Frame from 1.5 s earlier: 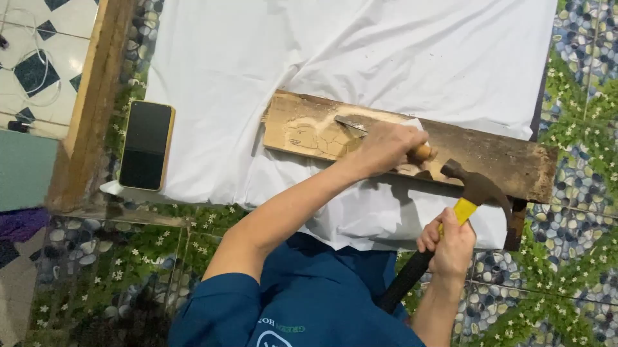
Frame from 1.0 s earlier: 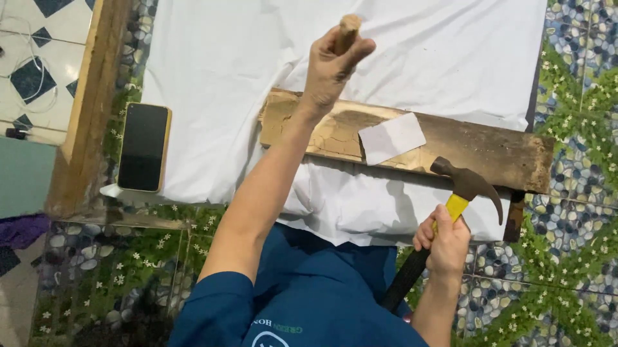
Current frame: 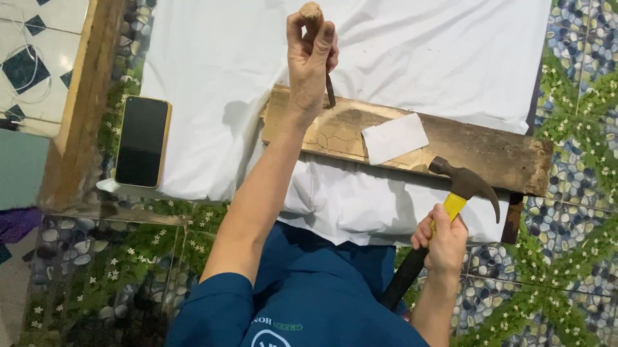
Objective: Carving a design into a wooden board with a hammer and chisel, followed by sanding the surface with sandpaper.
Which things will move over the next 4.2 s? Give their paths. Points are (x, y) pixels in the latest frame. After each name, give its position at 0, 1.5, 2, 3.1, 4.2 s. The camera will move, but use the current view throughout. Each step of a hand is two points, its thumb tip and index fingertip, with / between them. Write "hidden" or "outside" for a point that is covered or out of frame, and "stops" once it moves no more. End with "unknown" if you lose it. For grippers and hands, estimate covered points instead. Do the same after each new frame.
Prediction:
chisel with wooden handle: (321, 56) (302, 57) (304, 65) (296, 66) (291, 67)
claw hammer with yellow and black handle: (439, 226) (385, 30) (359, 14) (360, 34) (362, 49)
left hand: (330, 27)/(321, 21) (317, 37)/(311, 36) (315, 37)/(309, 46) (299, 35)/(294, 44) (295, 37)/(291, 47)
right hand: (438, 205)/(433, 219) (319, 19)/(339, 27) (303, 9)/(313, 4) (310, 23)/(327, 20) (309, 35)/(334, 33)

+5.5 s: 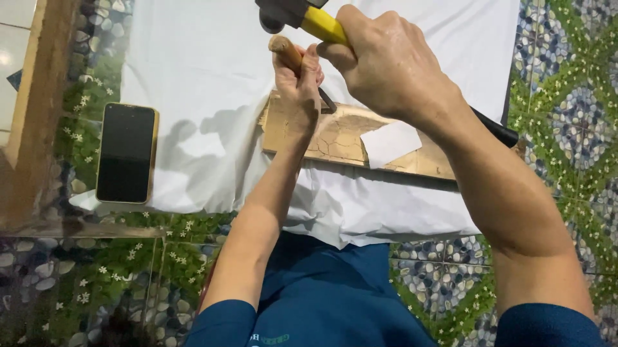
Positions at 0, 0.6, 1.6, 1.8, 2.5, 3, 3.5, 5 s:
chisel with wooden handle: (303, 74) (313, 76) (313, 78) (306, 76) (299, 79) (301, 83) (288, 83) (289, 83)
claw hammer with yellow and black handle: (381, 62) (395, 65) (394, 64) (387, 64) (382, 74) (373, 75) (371, 71) (361, 75)
left hand: (313, 48)/(304, 58) (323, 53)/(315, 60) (323, 54)/(314, 63) (310, 47)/(302, 57) (303, 50)/(296, 63) (305, 57)/(298, 67) (287, 54)/(281, 64) (291, 57)/(283, 67)
right hand: (330, 47)/(354, 43) (335, 46)/(358, 44) (335, 50)/(357, 45) (338, 48)/(361, 47) (331, 61)/(353, 52) (318, 57)/(339, 58) (319, 54)/(340, 47) (311, 57)/(332, 58)

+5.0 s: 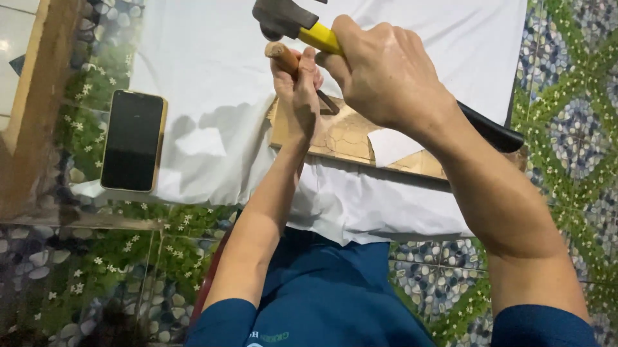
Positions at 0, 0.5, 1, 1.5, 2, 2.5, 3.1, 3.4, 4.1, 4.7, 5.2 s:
chisel with wooden handle: (304, 78) (314, 77) (315, 77) (314, 75) (309, 75) (314, 82) (332, 76) (315, 97) (319, 95) (395, 132) (394, 120)
claw hammer with yellow and black handle: (379, 71) (406, 68) (395, 68) (400, 68) (400, 67) (395, 73) (444, 183) (448, 217) (442, 221) (446, 217) (451, 219)
left hand: (308, 52)/(299, 61) (319, 58)/(313, 59) (323, 69)/(313, 67) (321, 47)/(312, 60) (316, 50)/(306, 60) (317, 59)/(309, 58) (369, 79)/(357, 79) (344, 117)/(348, 101) (342, 112)/(350, 101) (430, 147)/(423, 136) (427, 133)/(421, 121)
right hand: (331, 51)/(351, 54) (333, 47)/(358, 47) (331, 49)/(353, 45) (347, 45)/(365, 30) (335, 47)/(359, 47) (333, 55)/(352, 49) (431, 158)/(434, 175) (444, 191)/(434, 200) (439, 197)/(432, 205) (444, 195)/(438, 203) (455, 201)/(443, 208)

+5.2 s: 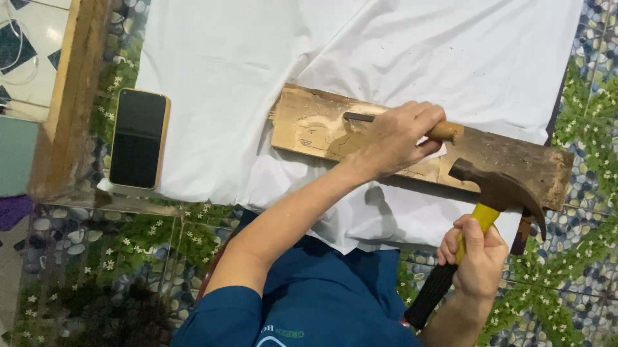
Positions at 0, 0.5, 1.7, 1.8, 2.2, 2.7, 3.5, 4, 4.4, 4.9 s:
chisel with wooden handle: (404, 125) (331, 70) (318, 81) (316, 77) (306, 79) (310, 78) (299, 77) (301, 78) (305, 80) (292, 81)
claw hammer with yellow and black handle: (464, 239) (457, 243) (416, 69) (398, 64) (404, 81) (398, 68) (400, 62) (380, 66) (357, 65) (379, 71)
left hand: (440, 141)/(434, 128) (351, 42)/(338, 63) (328, 48)/(321, 74) (326, 43)/(322, 73) (307, 42)/(309, 72) (316, 43)/(311, 73) (303, 40)/(295, 72) (306, 52)/(309, 54) (303, 52)/(302, 61) (291, 40)/(287, 73)
right hand: (470, 219)/(456, 226) (458, 218)/(447, 225) (335, 42)/(368, 36) (334, 44)/(366, 35) (342, 60)/(368, 54) (333, 42)/(363, 33) (339, 39)/(360, 34) (306, 49)/(337, 44) (297, 51)/(317, 42) (325, 51)/(351, 47)

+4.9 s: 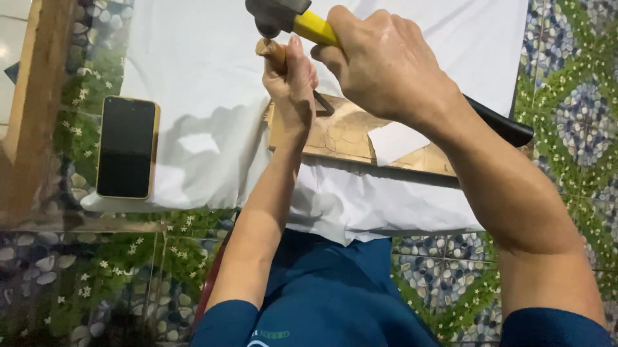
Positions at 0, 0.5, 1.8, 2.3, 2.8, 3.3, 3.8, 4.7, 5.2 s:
claw hammer with yellow and black handle: (379, 64) (365, 65) (360, 55) (378, 57) (377, 61) (361, 68) (371, 72) (356, 79) (372, 76)
left hand: (295, 38)/(289, 70) (296, 56)/(291, 66) (299, 58)/(301, 52) (303, 57)/(304, 50) (290, 39)/(285, 72) (296, 56)/(296, 68) (301, 60)/(298, 53) (296, 65)/(292, 68) (295, 50)/(293, 72)
right hand: (329, 47)/(351, 43) (297, 55)/(323, 48) (300, 42)/(317, 33) (313, 46)/(330, 45) (319, 44)/(338, 35) (300, 55)/(325, 47) (301, 60)/(322, 59) (293, 67)/(317, 56) (316, 61)/(338, 55)

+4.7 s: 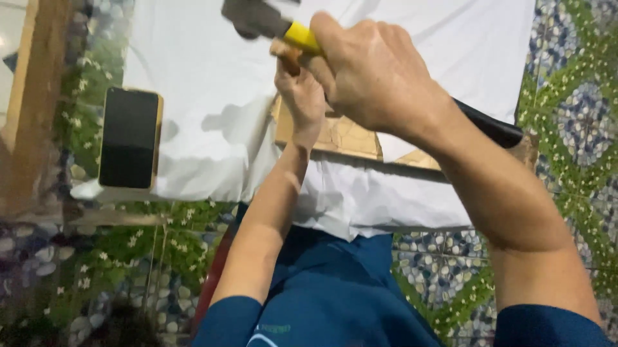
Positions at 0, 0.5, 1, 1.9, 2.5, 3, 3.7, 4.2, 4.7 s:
chisel with wooden handle: (303, 76) (303, 75) (309, 76) (323, 81) (293, 58) (286, 59) (281, 55) stops
claw hammer with yellow and black handle: (367, 67) (383, 65) (380, 68) (481, 123) (477, 97) stops
white and blue sandpaper piece: (394, 147) (394, 147) (394, 147) (394, 147) (394, 147) (400, 137) (376, 117) (384, 112) (370, 120)
left hand: (303, 54)/(299, 57) (304, 38)/(301, 61) (314, 57)/(309, 59) (344, 84)/(344, 89) (340, 63)/(325, 44) (325, 53)/(321, 38) (363, 93)/(365, 86) (337, 65)/(331, 64) (332, 73)/(326, 75)
right hand: (303, 54)/(328, 43) (327, 49)/(350, 43) (320, 51)/(341, 49) (462, 100)/(473, 98) (447, 93)/(460, 80) (389, 160)/(405, 124) (369, 110)/(406, 80) (384, 102)/(372, 97) (378, 120)/(353, 99)

